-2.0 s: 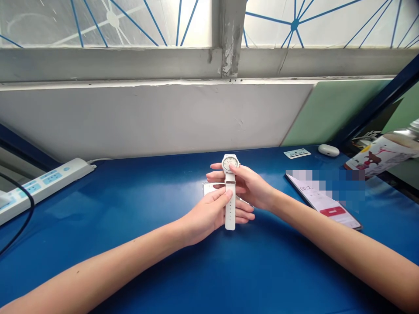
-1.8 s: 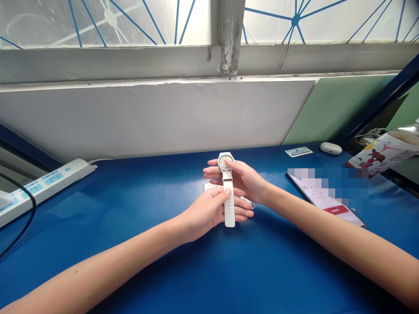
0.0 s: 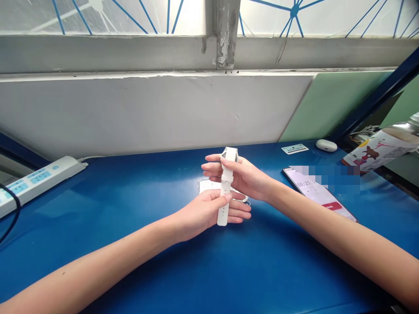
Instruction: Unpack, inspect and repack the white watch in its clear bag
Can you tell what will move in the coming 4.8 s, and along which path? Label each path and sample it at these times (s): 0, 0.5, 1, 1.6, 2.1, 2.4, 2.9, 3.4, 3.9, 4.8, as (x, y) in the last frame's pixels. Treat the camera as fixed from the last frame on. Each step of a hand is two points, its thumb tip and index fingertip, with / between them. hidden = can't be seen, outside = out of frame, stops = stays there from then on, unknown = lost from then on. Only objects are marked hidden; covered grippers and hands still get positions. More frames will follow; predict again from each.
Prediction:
white wristwatch: (227, 177) (227, 178) (229, 181) (237, 164) (221, 175) (225, 175) (222, 176) (224, 175) (223, 173) (248, 178)
left hand: (240, 192)/(248, 199) (240, 197)/(246, 203) (241, 199)/(243, 200) (251, 222)/(250, 194) (232, 184)/(238, 183) (234, 186)/(240, 190) (234, 186)/(240, 198) (232, 184)/(240, 195) (225, 177)/(233, 186) (224, 203)/(223, 180)
right hand: (220, 157)/(208, 158) (230, 149)/(211, 159) (229, 149)/(209, 158) (244, 142)/(231, 139) (217, 163)/(217, 160) (225, 150)/(222, 160) (224, 154)/(208, 160) (226, 151)/(208, 156) (223, 154)/(212, 156) (261, 175)/(253, 174)

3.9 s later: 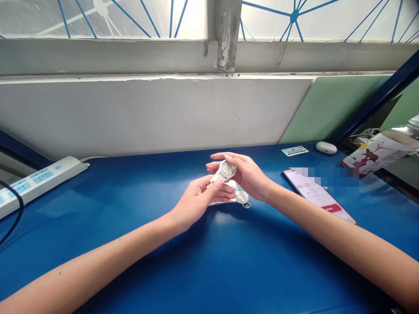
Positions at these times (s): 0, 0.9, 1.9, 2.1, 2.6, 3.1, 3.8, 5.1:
white wristwatch: (223, 174) (248, 179) (238, 186) (240, 187) (238, 188) hidden hidden hidden
left hand: (226, 178)/(233, 187) (224, 204)/(223, 182) stops
right hand: (223, 156)/(212, 158) (260, 177)/(253, 176) (243, 188)/(241, 186) (249, 187)/(246, 188) (250, 190)/(240, 184) (245, 200)/(232, 177) (252, 183)/(247, 180) (241, 202)/(230, 189)

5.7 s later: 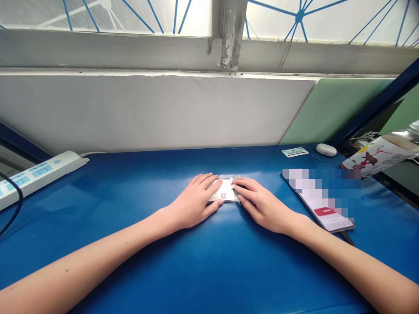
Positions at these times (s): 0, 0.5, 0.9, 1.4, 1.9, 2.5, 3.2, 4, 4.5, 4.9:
white wristwatch: hidden hidden hidden hidden hidden (236, 182) (228, 194) (228, 191) stops
clear plastic bag with white label and tag: (224, 189) (223, 190) (223, 190) (221, 191) (225, 187) (234, 184) (230, 196) (228, 192) stops
left hand: (222, 201)/(224, 183) (222, 201)/(224, 183) (221, 201)/(226, 184) (222, 204)/(225, 183) (221, 197)/(226, 181) (222, 207)/(215, 163) (227, 217)/(223, 179) (220, 198)/(216, 174) (222, 202)/(218, 174) (227, 211)/(217, 177)
right hand: (241, 199)/(230, 189) (238, 199)/(227, 191) (236, 199)/(229, 198) (233, 196)/(226, 196) (239, 184)/(231, 180) (247, 166)/(245, 172) (237, 205)/(230, 179) (236, 212)/(231, 176) (237, 211)/(234, 173) (237, 206)/(235, 171)

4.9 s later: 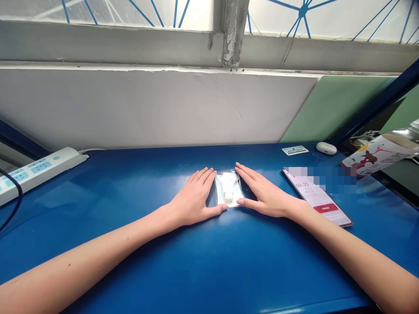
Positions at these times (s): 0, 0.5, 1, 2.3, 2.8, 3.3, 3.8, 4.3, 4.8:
left hand: (227, 207)/(217, 174) (227, 208)/(218, 173) (222, 197)/(217, 171) (223, 200)/(219, 175) (219, 203)/(216, 175) (218, 202)/(216, 176) (219, 197)/(217, 177) (214, 194)/(211, 159) (216, 197)/(218, 175)
right hand: (238, 203)/(235, 169) (240, 206)/(234, 170) (238, 199)/(234, 170) (238, 197)/(231, 173) (244, 198)/(237, 171) (245, 201)/(240, 172) (245, 199)/(238, 173) (247, 179)/(244, 177) (245, 185)/(237, 172)

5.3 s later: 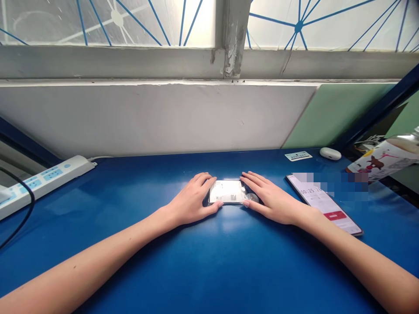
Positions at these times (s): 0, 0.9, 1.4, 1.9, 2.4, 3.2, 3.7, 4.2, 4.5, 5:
right hand: (244, 204)/(239, 179) (248, 204)/(242, 178) (246, 206)/(242, 178) (239, 198)/(237, 181) (250, 190)/(235, 180) (247, 194)/(240, 184) (246, 199)/(241, 192) (246, 196)/(241, 192) (251, 192)/(245, 188) (252, 197)/(248, 187)

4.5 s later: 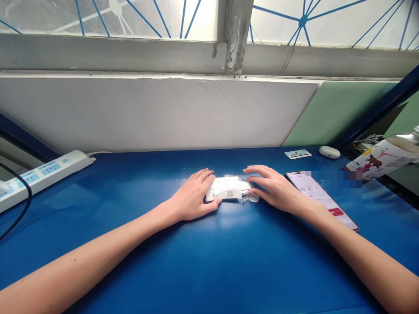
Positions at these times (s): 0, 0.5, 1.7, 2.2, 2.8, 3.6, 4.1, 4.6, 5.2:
white wristwatch: (244, 186) (246, 185) (245, 180) (262, 162) (244, 176) (226, 175) (229, 168) (228, 181) (229, 178)
left hand: (219, 201)/(217, 180) (219, 200)/(218, 180) (223, 201)/(218, 179) (224, 202)/(217, 178) (220, 193)/(216, 172) (228, 186)/(231, 175) (242, 183)/(252, 195) (237, 186)/(248, 201) (238, 184)/(248, 201)
right hand: (251, 189)/(244, 185) (252, 194)/(247, 184) (254, 183)/(247, 179) (276, 161)/(267, 154) (260, 178)/(250, 169) (228, 177)/(226, 175) (229, 144)/(214, 151) (231, 152)/(210, 161) (233, 149)/(210, 162)

